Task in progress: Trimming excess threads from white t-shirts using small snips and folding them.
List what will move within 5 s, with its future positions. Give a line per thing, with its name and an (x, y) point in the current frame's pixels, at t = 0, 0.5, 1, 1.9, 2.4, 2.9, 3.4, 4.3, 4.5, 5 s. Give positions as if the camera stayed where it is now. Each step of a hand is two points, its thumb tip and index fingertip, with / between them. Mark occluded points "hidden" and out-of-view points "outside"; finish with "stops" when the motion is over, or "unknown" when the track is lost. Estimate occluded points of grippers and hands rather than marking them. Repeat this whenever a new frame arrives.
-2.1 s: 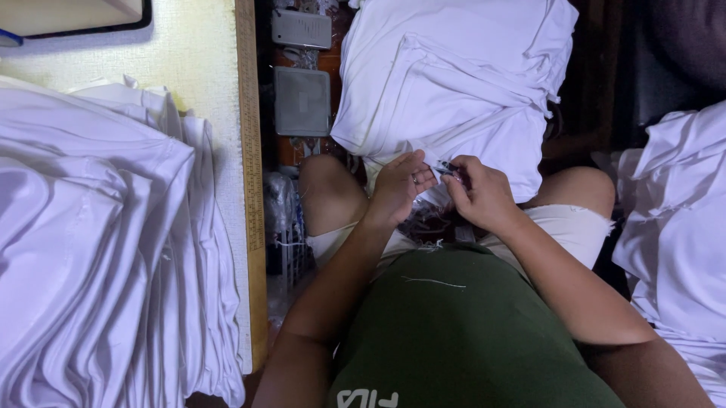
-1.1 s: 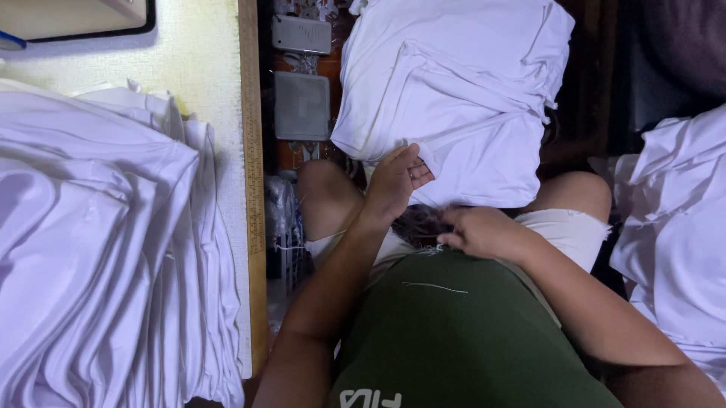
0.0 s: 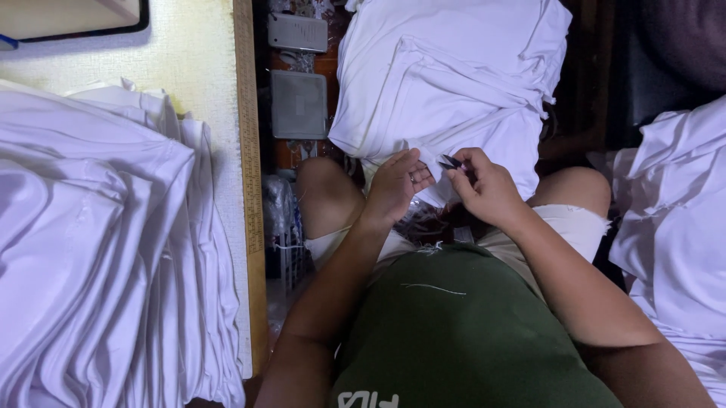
pink thread snips with black blades: (456, 165) (462, 159) (456, 169) (454, 169) (460, 167) (460, 175) (500, 173) (475, 168) stops
left hand: (417, 146)/(413, 160) (415, 151)/(412, 163) (417, 152)/(413, 162) (417, 153)/(415, 166) (418, 157)/(416, 167) (435, 169)/(431, 181) (421, 156)/(422, 170) (455, 194)/(438, 172) (448, 185)/(450, 164) (447, 170)/(449, 168)
right hand: (450, 176)/(456, 161) (453, 162)/(454, 150) (448, 177)/(453, 163) (450, 173)/(454, 165) (452, 173)/(459, 158) (447, 177)/(446, 177) (486, 176)/(496, 167) (457, 164)/(459, 167) (456, 164)/(458, 173) (462, 162)/(462, 174)

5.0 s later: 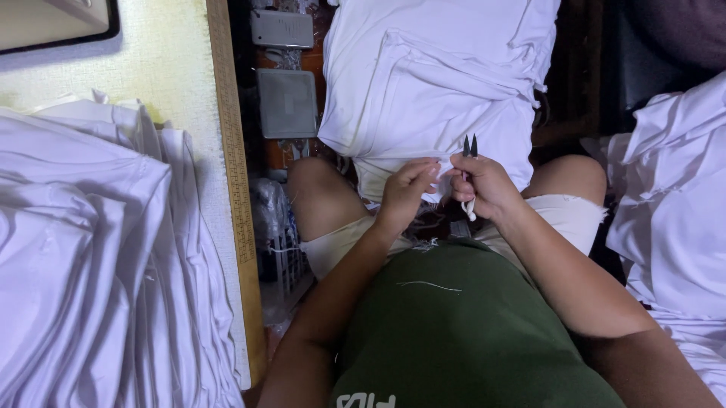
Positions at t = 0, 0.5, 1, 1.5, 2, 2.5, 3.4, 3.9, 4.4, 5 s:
pink thread snips with black blades: (468, 165) (470, 186) (456, 195) (476, 165) (475, 161) (443, 215) (447, 163) (466, 175) hidden hidden
left hand: (436, 168)/(438, 166) (430, 165)/(434, 173) (433, 167)/(437, 173) (440, 193)/(429, 212) (413, 124)/(409, 131) (403, 188)/(404, 199) (441, 189)/(438, 193) (421, 162)/(419, 170) (425, 171)/(423, 176) (420, 172)/(422, 177)
right hand: (451, 159)/(452, 171) (466, 160)/(456, 184) (449, 181)/(444, 195) (457, 159)/(459, 161) (458, 161)/(457, 163) (444, 222)/(445, 222) (435, 166)/(436, 173) (445, 173)/(447, 171) (434, 183)/(442, 198) (434, 183)/(431, 189)

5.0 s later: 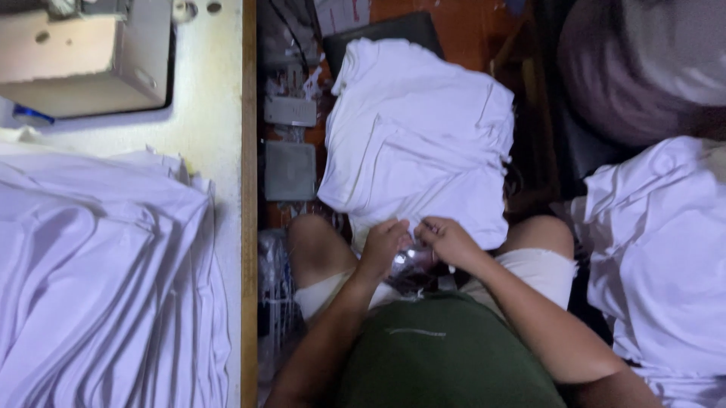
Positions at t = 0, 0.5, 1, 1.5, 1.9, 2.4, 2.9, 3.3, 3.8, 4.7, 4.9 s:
pink thread snips with black blades: hidden (435, 227) (422, 224) (425, 241) (428, 256) (425, 229) (420, 226) (433, 223) (426, 213) (439, 219) (444, 232)
left hand: (406, 222)/(408, 228) (396, 211)/(397, 220) (399, 213)/(399, 225) (400, 211)/(401, 222) (395, 208)/(397, 220) (394, 209)/(392, 223) (395, 211)/(393, 224) (400, 208)/(402, 219) (411, 225)/(411, 211) (413, 218)/(417, 216) (412, 216)/(416, 218)
right hand: (419, 231)/(416, 237) (431, 238)/(435, 221) (419, 228)/(420, 219) (419, 239)/(409, 222) (421, 267)/(421, 248) (422, 235)/(424, 219) (421, 234)/(420, 220) (421, 228)/(424, 213) (418, 215)/(420, 217) (425, 215)/(424, 219) (438, 208)/(430, 230)

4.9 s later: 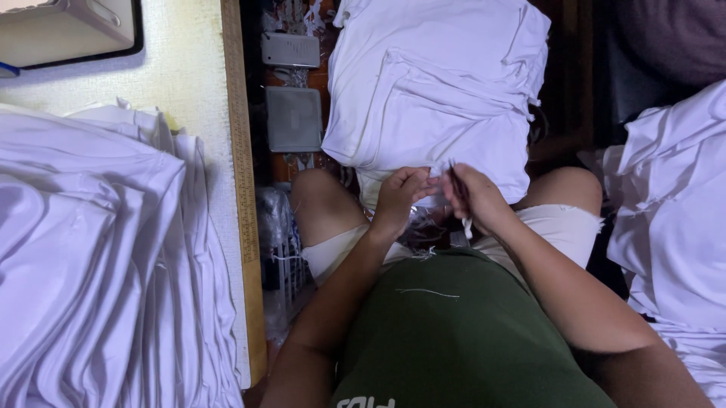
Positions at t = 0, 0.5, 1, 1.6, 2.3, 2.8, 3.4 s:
pink thread snips with black blades: (459, 190) (450, 198) (471, 158) (478, 161) hidden hidden (465, 160)
bunch of white t-shirts: (434, 93) (434, 94) (431, 95) (437, 86) (437, 68) (432, 59) (423, 29)
left hand: (424, 171)/(429, 173) (424, 175)/(429, 176) (399, 204)/(393, 225) (420, 163)/(421, 169) (406, 117)/(414, 117) (407, 129)/(412, 118) (396, 105)/(366, 76)
right hand: (454, 163)/(443, 187) (443, 183)/(439, 196) (454, 154)/(452, 158) (475, 166)/(472, 162) (415, 123)/(416, 103) (425, 135)/(428, 106) (410, 62)/(410, 57)

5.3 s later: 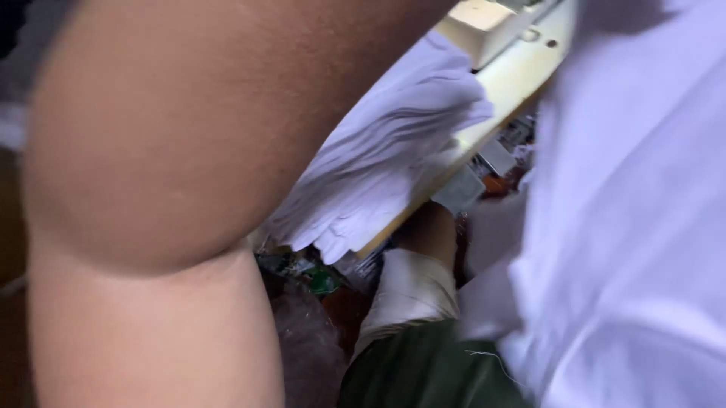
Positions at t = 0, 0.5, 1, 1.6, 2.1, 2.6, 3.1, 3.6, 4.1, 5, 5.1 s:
pink thread snips with black blades: (582, 299) (582, 299) (582, 299) (582, 299) (582, 299) (582, 299) (582, 299) (572, 277) (648, 361) (655, 352) (641, 365)
bunch of white t-shirts: hidden (324, 78) (302, 79) (319, 76) (297, 83) (305, 77) (296, 79) (371, 113) stops
stack of white t-shirts: (555, 259) (555, 259) (555, 259) (555, 259) (555, 259) (555, 259) (555, 259) (555, 259) (555, 259) (616, 248) (620, 249)

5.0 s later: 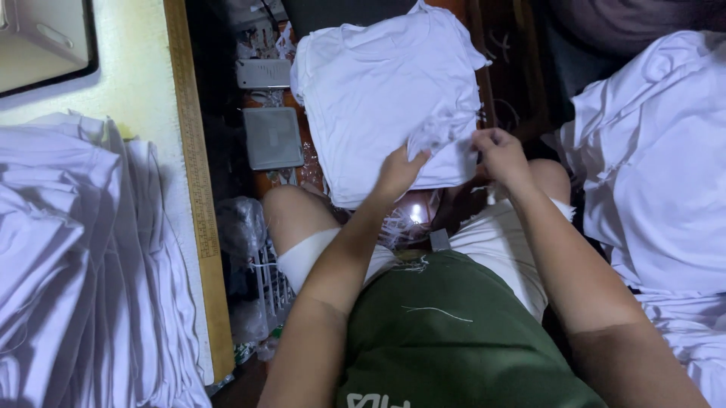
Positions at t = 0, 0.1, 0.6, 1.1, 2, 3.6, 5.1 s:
pink thread snips with black blades: (490, 142) (494, 154) (486, 176) (478, 176) (461, 162) (491, 194) hidden
stack of white t-shirts: (388, 108) (389, 108) (390, 104) (390, 100) (393, 93) (392, 123) (427, 73)
left hand: (433, 151)/(422, 145) (428, 146)/(421, 151) (439, 151)/(436, 128) (445, 157)/(444, 140) (386, 93)/(384, 76) (359, 177)/(348, 177) (348, 125)/(366, 117)
right hand: (474, 133)/(475, 139) (481, 149)/(494, 146) (468, 162)/(473, 164) (458, 145)/(468, 147) (451, 127)/(461, 126) (466, 167)/(472, 170) unknown

